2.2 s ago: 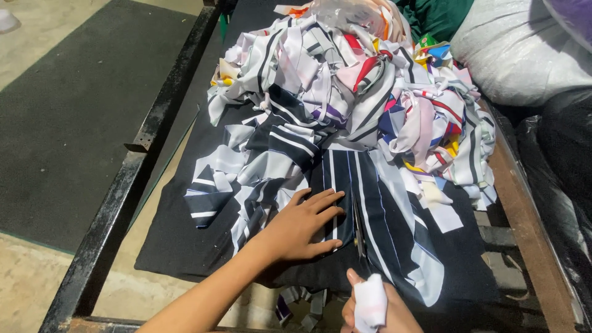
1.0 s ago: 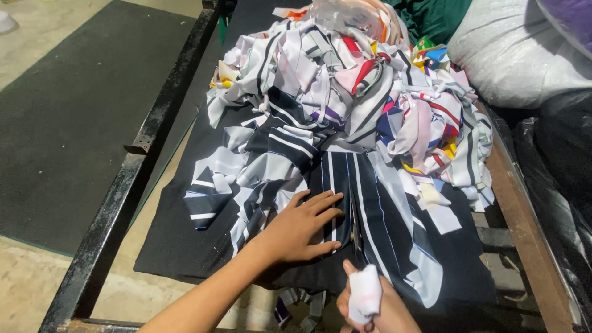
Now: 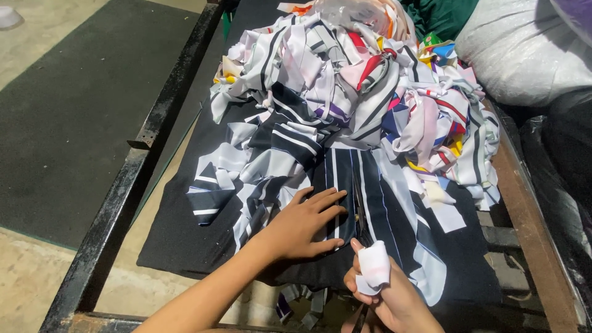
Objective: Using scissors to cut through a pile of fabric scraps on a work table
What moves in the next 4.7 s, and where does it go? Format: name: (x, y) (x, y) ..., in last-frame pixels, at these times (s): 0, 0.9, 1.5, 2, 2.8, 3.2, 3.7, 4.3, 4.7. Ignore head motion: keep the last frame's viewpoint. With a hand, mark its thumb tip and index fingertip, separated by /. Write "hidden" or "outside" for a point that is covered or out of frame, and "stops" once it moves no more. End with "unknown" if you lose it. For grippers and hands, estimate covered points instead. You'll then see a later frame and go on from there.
black scissors with cloth-wrapped handle: (359, 219) (362, 226) (361, 235) (360, 236) (359, 232) (358, 230) (357, 226) (355, 222) (355, 217)
right hand: (355, 241)/(365, 271) (366, 248)/(368, 280) (360, 264)/(370, 295) (357, 261)/(370, 298) (354, 257)/(370, 291) (356, 254)/(371, 289) (351, 247)/(358, 279) (347, 243)/(347, 264) (348, 240)/(353, 261)

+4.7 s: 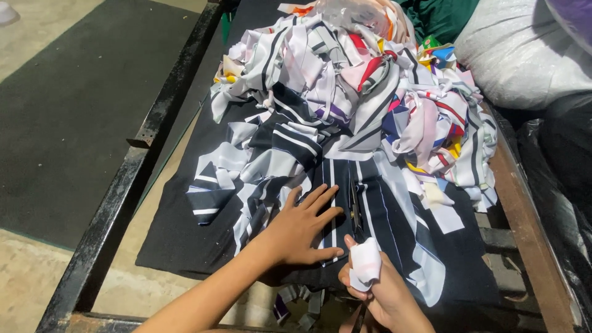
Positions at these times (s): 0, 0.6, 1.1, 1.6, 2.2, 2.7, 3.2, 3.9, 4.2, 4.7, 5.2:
black scissors with cloth-wrapped handle: (355, 217) (355, 213) (364, 228) (432, 215) (477, 233) (434, 263) (361, 261) (352, 231) (350, 225) stops
navy and white striped fabric piece: (372, 212) (372, 213) (375, 214) (377, 215) (382, 218) (383, 219) (381, 221) stops
left hand: (342, 253)/(341, 210) (342, 253)/(342, 211) (343, 252)/(341, 210) (334, 234)/(348, 211) (345, 247)/(345, 235) (351, 241)/(341, 194) (345, 226)/(331, 180) stops
right hand: (348, 241)/(353, 261) (346, 233)/(357, 259) (365, 259)/(386, 302) (406, 251)/(409, 272) (447, 274)/(454, 284) (414, 292)/(398, 286) (406, 324)/(375, 315) (350, 254)/(357, 290) (348, 249)/(352, 280) (346, 247)/(349, 277) (343, 247)/(348, 276)

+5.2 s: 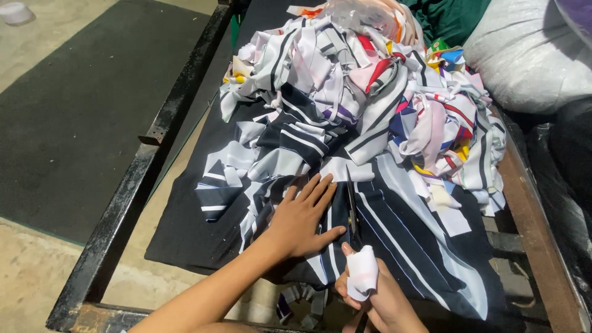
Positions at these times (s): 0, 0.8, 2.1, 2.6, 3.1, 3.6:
black scissors with cloth-wrapped handle: (353, 221) (354, 218) (353, 207) (353, 206) (353, 201) (351, 190)
right hand: (346, 246)/(350, 275) (348, 241)/(356, 271) (347, 229)/(353, 250) (348, 229)/(351, 244) (345, 219)/(357, 246) (344, 211)/(341, 216)

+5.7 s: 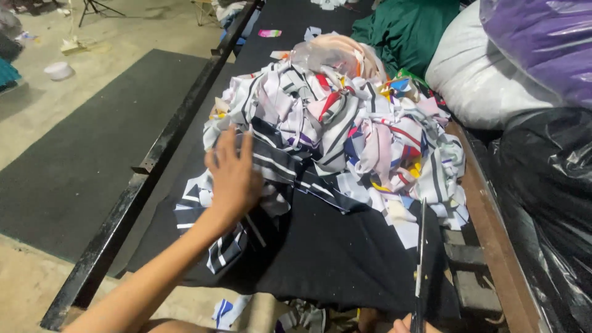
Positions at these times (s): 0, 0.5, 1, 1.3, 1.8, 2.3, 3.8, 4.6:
black scissors with cloth-wrapped handle: hidden hidden (387, 239) (304, 181) (301, 191) (266, 174) (258, 162) (252, 153)
navy and white striped fabric piece: (279, 171) (246, 157) stops
pink and white fabric scrap bundle: (385, 151) (385, 151) (385, 151) (385, 151) (385, 151) (385, 151) (376, 154) (356, 161)
left hand: (255, 170)/(261, 141) (313, 218)/(317, 192) (306, 234)/(323, 216) (294, 232)/(318, 203) (280, 236)/(310, 215) (273, 204)/(267, 178) (260, 201)/(242, 171) (256, 183)/(241, 171)

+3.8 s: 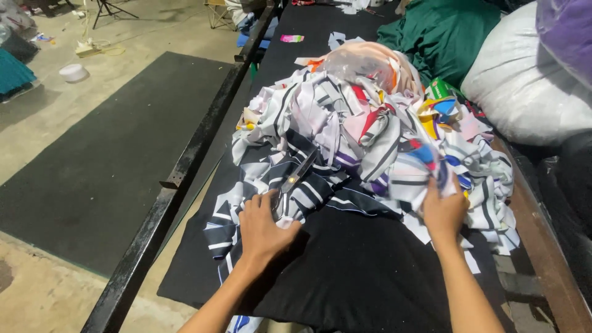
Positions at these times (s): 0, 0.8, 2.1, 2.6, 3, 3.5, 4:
black scissors with cloth-wrapped handle: (291, 181) (285, 172) (269, 168) (283, 172) (290, 178) (289, 174) (297, 177)
pink and white fabric scrap bundle: (424, 174) (439, 197) stops
bunch of white, red and blue fabric strips: (373, 135) (371, 131) (367, 129) (381, 166) (366, 176) (348, 184) (341, 190)
left hand: (295, 224)/(274, 191) (290, 204)/(273, 190) (281, 196)/(265, 189) (287, 201)/(272, 192) (291, 205)/(277, 195) (291, 203)/(275, 191) (296, 204)/(282, 194)
right hand: (434, 182)/(446, 172) (361, 134)/(379, 113) (397, 143)/(402, 139) (404, 238)/(406, 226) (390, 252)/(389, 229) (369, 203)/(376, 179) (350, 235)/(361, 207)

